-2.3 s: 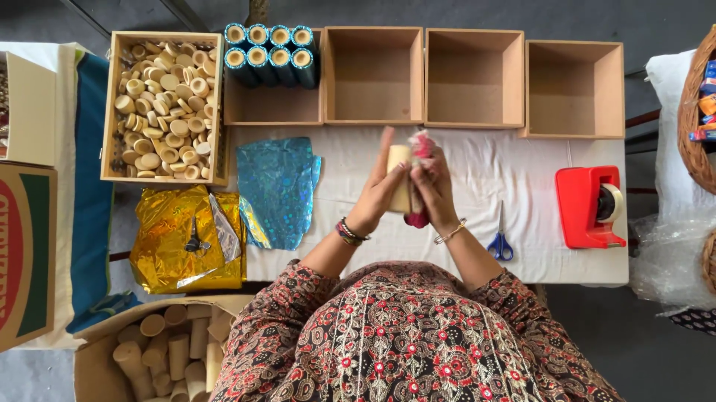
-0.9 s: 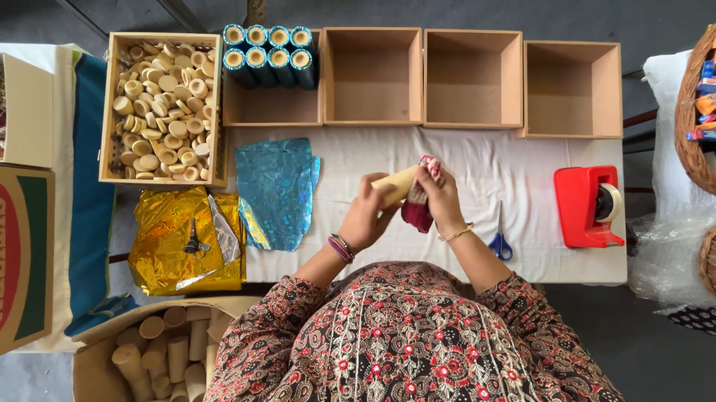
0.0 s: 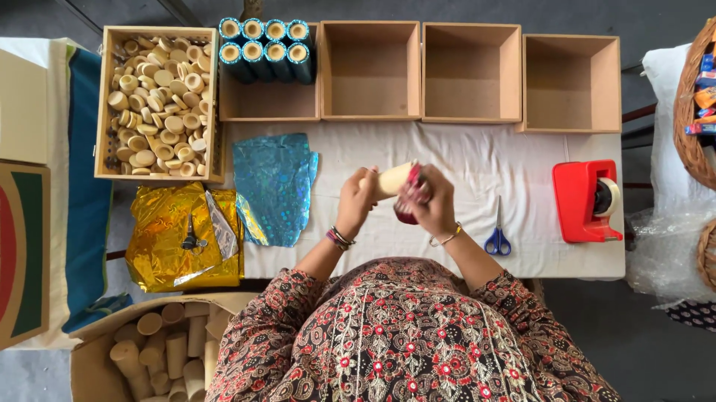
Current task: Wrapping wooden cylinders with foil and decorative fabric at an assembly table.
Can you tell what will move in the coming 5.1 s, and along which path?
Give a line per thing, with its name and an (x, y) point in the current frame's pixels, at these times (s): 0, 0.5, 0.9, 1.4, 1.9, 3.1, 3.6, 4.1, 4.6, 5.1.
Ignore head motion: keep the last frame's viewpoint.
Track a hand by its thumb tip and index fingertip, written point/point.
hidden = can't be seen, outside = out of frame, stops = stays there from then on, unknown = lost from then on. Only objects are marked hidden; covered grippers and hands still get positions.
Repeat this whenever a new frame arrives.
pale wooden cylinder: (393, 181) (395, 183) (401, 184) (408, 189) (403, 179) (390, 172) (399, 176) (402, 178) (401, 184) (400, 187)
red and white patterned cloth: (412, 195) (419, 194) (424, 191) (429, 188) (420, 183) (407, 202) (411, 208) (411, 206) (405, 200) (408, 199)
left hand: (374, 170)/(380, 181) (399, 194)/(390, 185) (411, 196)/(399, 171) (413, 198)/(409, 200) (400, 184)/(394, 158) (388, 160)/(384, 158) (400, 167)/(397, 164) (397, 166)/(399, 169) (400, 173)/(404, 170) (392, 173)/(402, 174)
right hand: (401, 195)/(409, 188) (411, 175)/(417, 174) (416, 172)/(418, 164) (424, 166)/(426, 167) (410, 173)/(435, 137) (406, 190)/(396, 197) (415, 184)/(395, 176) (401, 215)/(396, 167) (388, 209)/(412, 160) (392, 202)/(410, 156)

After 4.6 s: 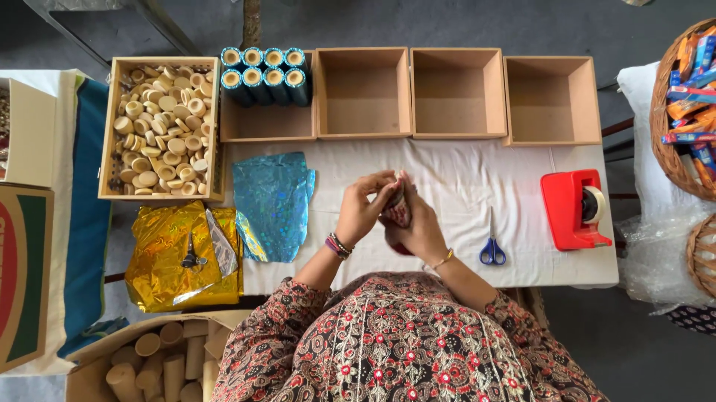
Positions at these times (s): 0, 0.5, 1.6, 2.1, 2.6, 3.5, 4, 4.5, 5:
pale wooden cylinder: (392, 197) (390, 200) (386, 219) (388, 188) (393, 192) (404, 200) (376, 187) (373, 181) (374, 197)
red and white patterned cloth: (396, 212) (399, 211) (406, 205) (409, 202) (420, 197) (415, 192) (395, 187) (390, 208) (394, 221)
left hand: (390, 186)/(394, 183) (383, 187)/(392, 186) (388, 190)/(391, 169) (365, 182)/(373, 181) (398, 198)/(382, 188) (409, 217)/(397, 183) (380, 182)/(382, 179) (373, 179)/(368, 168) (357, 170)/(366, 176)
right hand: (380, 221)/(401, 173) (384, 214)/(399, 169) (399, 186)/(396, 182) (391, 196)/(407, 187) (408, 180)/(419, 185) (393, 186)/(409, 178) (383, 199)/(395, 168) (391, 188)/(383, 175) (396, 192)/(382, 198)

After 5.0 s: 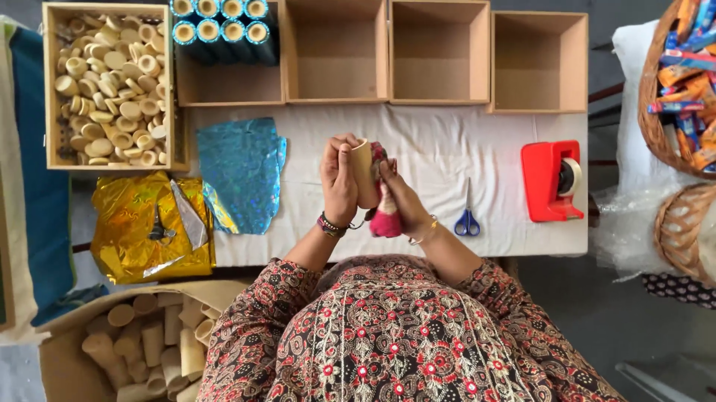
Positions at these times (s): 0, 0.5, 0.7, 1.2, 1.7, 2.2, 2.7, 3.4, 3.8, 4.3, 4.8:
pale wooden cylinder: (364, 174) (356, 179) (349, 175) (347, 188) (354, 185) (345, 174) (328, 173) (372, 169) (374, 170) (381, 150) (381, 165)
red and white patterned cloth: (384, 197) (384, 195) (371, 191) (379, 198) (388, 198) (368, 187) (360, 184) (393, 178) (390, 196) (390, 182) (390, 193)
left hand: (344, 145)/(355, 151) (345, 150)/(363, 148) (356, 156)/(364, 157) (342, 166)/(351, 166) (342, 165)/(351, 161) (354, 161)/(354, 158) (320, 159)/(332, 162) (380, 183)/(363, 154) (352, 180)/(347, 176) (365, 191)/(344, 167) (370, 190)/(360, 171)
right hand: (386, 166)/(372, 172) (384, 171)/(361, 175) (355, 193)/(363, 148) (366, 185)/(364, 152) (378, 170)/(350, 178) (356, 180)/(352, 158) (352, 212)/(348, 171) (386, 157)/(382, 164) (373, 188)/(384, 171) (373, 173)/(379, 163) (381, 178)/(382, 176)

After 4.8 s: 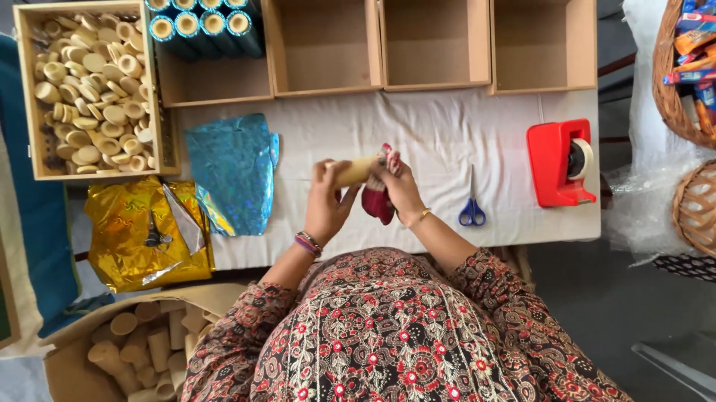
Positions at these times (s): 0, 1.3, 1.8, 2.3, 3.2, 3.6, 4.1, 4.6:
pale wooden cylinder: (355, 171) (292, 209) (292, 209) (351, 182) (444, 151) (465, 140) (358, 200) (396, 157)
red and white patterned cloth: (380, 185) (455, 152) stops
blue foil sheet with silver back: (232, 173) (227, 167) (231, 165) (225, 165) (341, 159) (380, 168) (350, 158) (345, 168)
left hand: (359, 183)/(348, 163) (255, 185)/(250, 187) (250, 176)/(236, 177) (252, 167)/(246, 170) (336, 164)/(338, 163) (360, 171)/(358, 159) (326, 187)/(298, 158) (346, 204)/(325, 149)
right hand: (370, 170)/(373, 166) (491, 353)/(463, 265) (430, 379)/(404, 307) (358, 179)/(336, 164) (435, 162)/(454, 140) (454, 148)/(475, 133) (363, 213)/(359, 187) (394, 163)/(392, 149)

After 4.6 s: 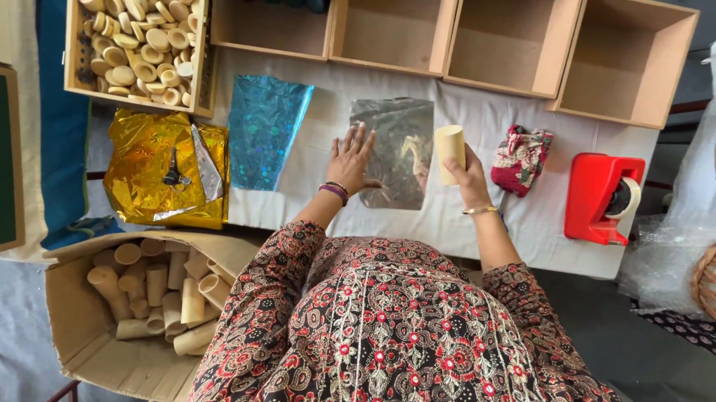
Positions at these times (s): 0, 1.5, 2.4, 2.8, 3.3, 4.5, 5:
pale wooden cylinder: (451, 154) (387, 167) (380, 166) (379, 165) (381, 165) (383, 171) (392, 171)
blue foil sheet with silver back: (392, 153) (397, 141) (393, 141) (392, 138) (391, 139) (396, 145) (396, 146)
left hand: (381, 189)/(373, 130) (371, 191)/(372, 152) (363, 173)/(375, 153) (365, 174)/(371, 158) (359, 167)/(366, 155) (367, 181)/(371, 160) (368, 182)/(371, 166)
right hand: (445, 159)/(444, 145) (392, 190)/(392, 186) (391, 184)/(393, 180) (389, 172)/(391, 166) (387, 175)/(392, 157) (382, 184)/(377, 163) (523, 168)/(532, 163)

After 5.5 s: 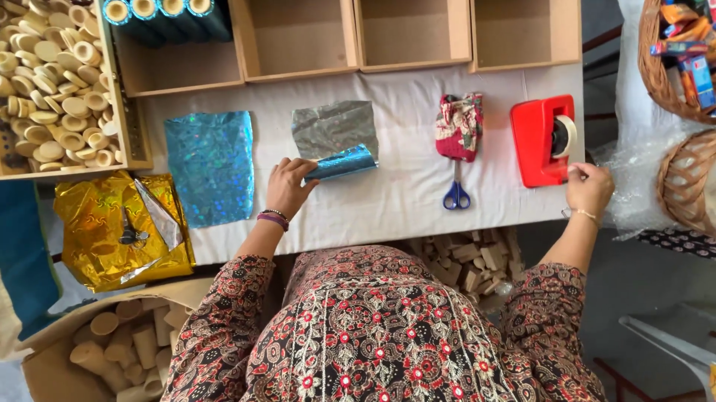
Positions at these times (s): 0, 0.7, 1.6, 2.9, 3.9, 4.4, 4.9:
pale wooden cylinder: (338, 164) (338, 165) (338, 167) (324, 170) stops
right hand: (572, 167)/(576, 162) (572, 179)/(578, 171) (499, 182)/(499, 177) (323, 166)/(311, 150) (324, 169)/(311, 155) (322, 166)/(317, 148) (326, 155)/(324, 153)

